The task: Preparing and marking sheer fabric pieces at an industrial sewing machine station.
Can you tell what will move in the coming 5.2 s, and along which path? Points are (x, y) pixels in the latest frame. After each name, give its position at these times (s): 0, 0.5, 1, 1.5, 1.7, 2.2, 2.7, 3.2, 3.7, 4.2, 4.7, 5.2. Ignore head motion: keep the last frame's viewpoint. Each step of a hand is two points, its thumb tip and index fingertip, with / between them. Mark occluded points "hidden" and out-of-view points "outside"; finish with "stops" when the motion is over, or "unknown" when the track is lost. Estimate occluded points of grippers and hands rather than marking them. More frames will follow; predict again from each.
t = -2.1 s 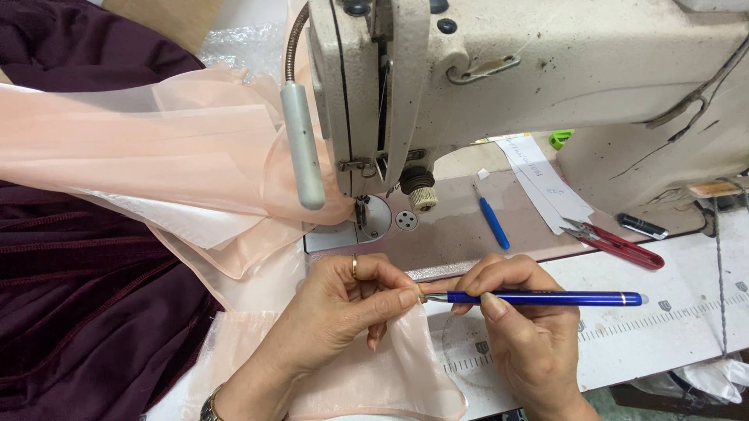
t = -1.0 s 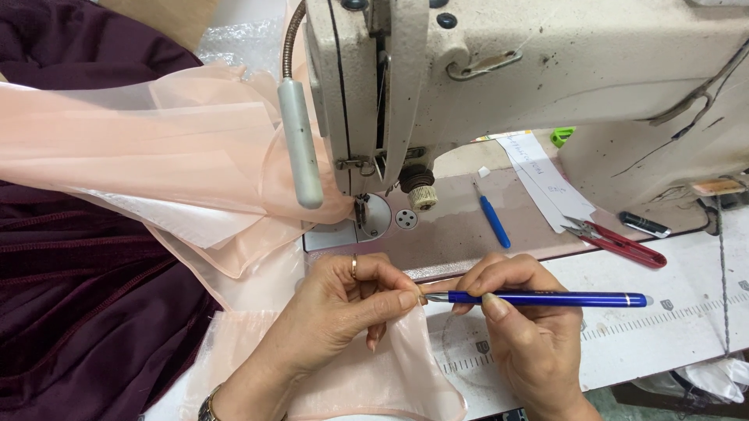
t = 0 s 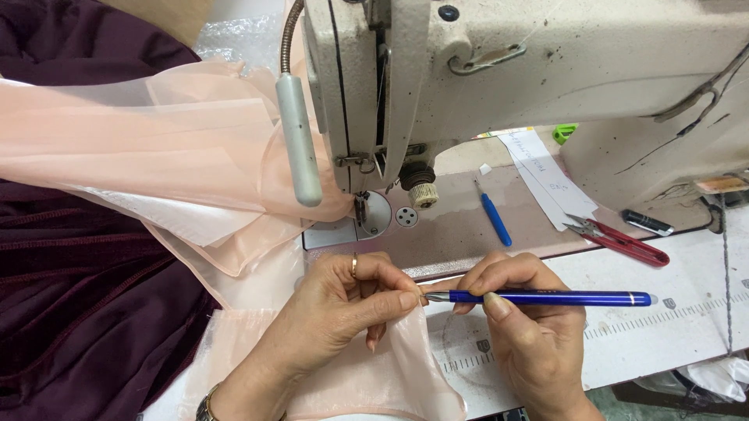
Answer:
blue marking pen: (541, 297) (539, 297) (544, 298) (545, 299) (549, 296) (572, 272) (564, 270) (555, 267) (552, 266) (495, 288) (551, 294) (638, 258)
small sheer peach fabric strip: (345, 368) (345, 368) (346, 368) (347, 368) (350, 367) (351, 354) (353, 353) (352, 353) (350, 352) (386, 363) (422, 346) (473, 334)
left hand: (419, 298)/(418, 305) (419, 298)/(417, 305) (419, 296)/(419, 304) (420, 295)/(418, 303) (418, 291)/(425, 286) (433, 312)/(412, 274) (422, 303)/(412, 294) (427, 325)/(395, 292) (420, 320)/(392, 301) (416, 323)/(407, 316) (367, 289)/(383, 285) (393, 310)/(410, 307)
right hand: (489, 297)/(475, 289) (488, 297)/(476, 288) (491, 302)/(478, 294) (491, 303)/(478, 293) (500, 295)/(487, 289) (526, 250)/(508, 237) (516, 249)/(497, 234) (508, 247)/(489, 230) (504, 246)/(484, 232) (465, 274)/(436, 249) (499, 308)/(482, 275) (590, 263)/(575, 243)

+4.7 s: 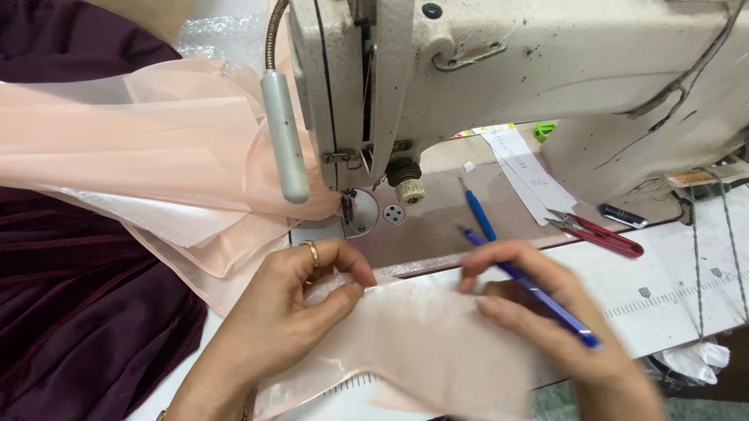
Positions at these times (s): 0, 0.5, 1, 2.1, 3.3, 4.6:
blue marking pen: (534, 290) (614, 252) (516, 260) (502, 277) stops
small sheer peach fabric strip: (410, 345) (460, 331) (441, 331) (437, 334) stops
left hand: (354, 290)/(370, 285) (380, 310)/(397, 307) (409, 320)/(418, 315) (418, 330)/(420, 320) stops
right hand: (484, 305)/(467, 273) (569, 259)/(555, 239) (472, 261)/(454, 267) (463, 288)/(449, 292) (462, 293)/(449, 296) (460, 284)/(448, 287)

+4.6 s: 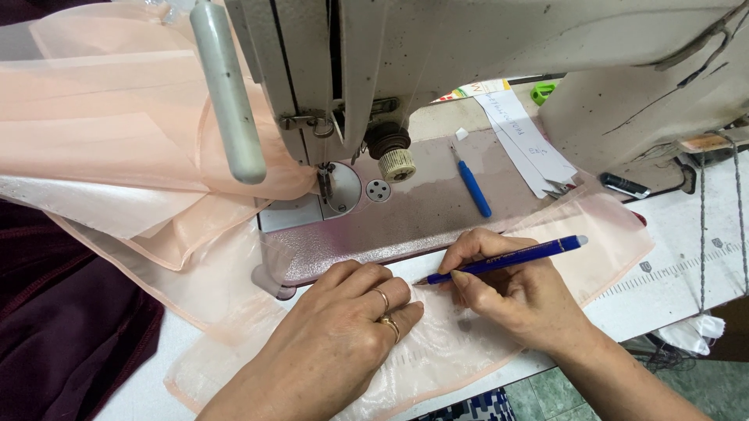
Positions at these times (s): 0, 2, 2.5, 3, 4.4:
blue marking pen: (501, 261) (478, 276) (482, 206) (489, 208) (482, 217)
small sheer peach fabric strip: (431, 331) (653, 241) stops
large sheer peach fabric panel: (111, 123) (111, 123) (111, 123) (111, 123) outside
right hand: (456, 274)/(442, 275) (435, 264)/(423, 247) (462, 199)/(454, 184) (496, 209)/(455, 186) (499, 206)/(452, 184)

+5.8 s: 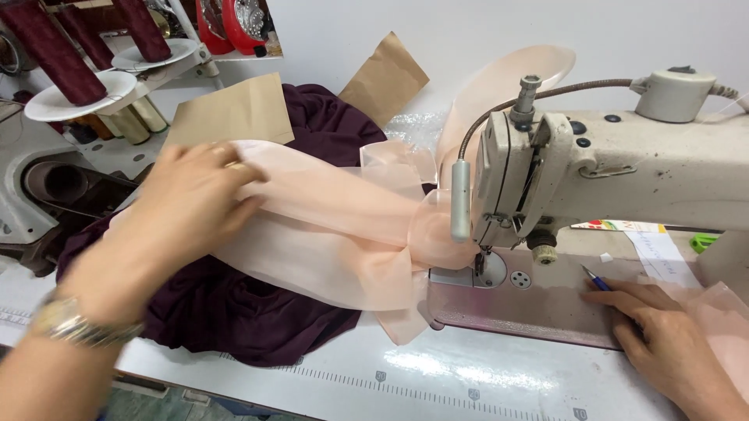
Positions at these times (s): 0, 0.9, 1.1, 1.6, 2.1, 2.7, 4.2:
blue marking pen: (611, 296) (611, 303) (613, 305) (614, 306) (614, 310) (627, 310) (627, 310)
large sheer peach fabric panel: (304, 228) (283, 233) (283, 235) (290, 233) (293, 221) (293, 267) (338, 310)
left hand: (261, 201)/(265, 183) (296, 355)/(299, 351) (308, 318)/(304, 314) (305, 184)/(333, 156) (342, 289)/(360, 274) (374, 417)/(380, 403) outside/(333, 393)
right hand: (620, 322)/(586, 298) (621, 322)/(589, 301) (616, 318)/(591, 302) (613, 313)/(593, 301) (617, 317)/(596, 304) (599, 336)/(579, 323) outside

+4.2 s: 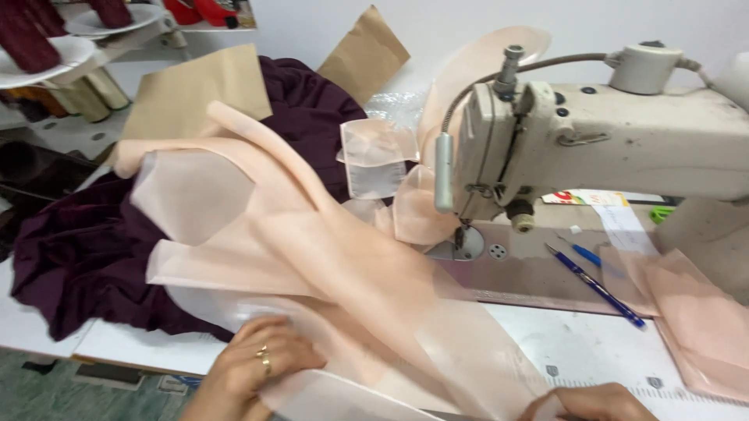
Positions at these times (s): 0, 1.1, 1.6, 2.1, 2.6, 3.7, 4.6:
large sheer peach fabric panel: (322, 281) (319, 260) (355, 266) (382, 237) (359, 246) (378, 246) (374, 247)
left hand: (289, 402)/(319, 363) (455, 268)/(449, 266) (504, 342)/(496, 301) (290, 218)/(307, 213) (514, 298)/(509, 262) (507, 282)/(504, 283) (509, 280)/(497, 284)
right hand: (527, 416)/outside (505, 347)/(504, 354) (533, 303)/(519, 295) (594, 314)/(589, 293) (516, 286)/(517, 297) (519, 277)/(515, 276) (519, 280)/(526, 281)

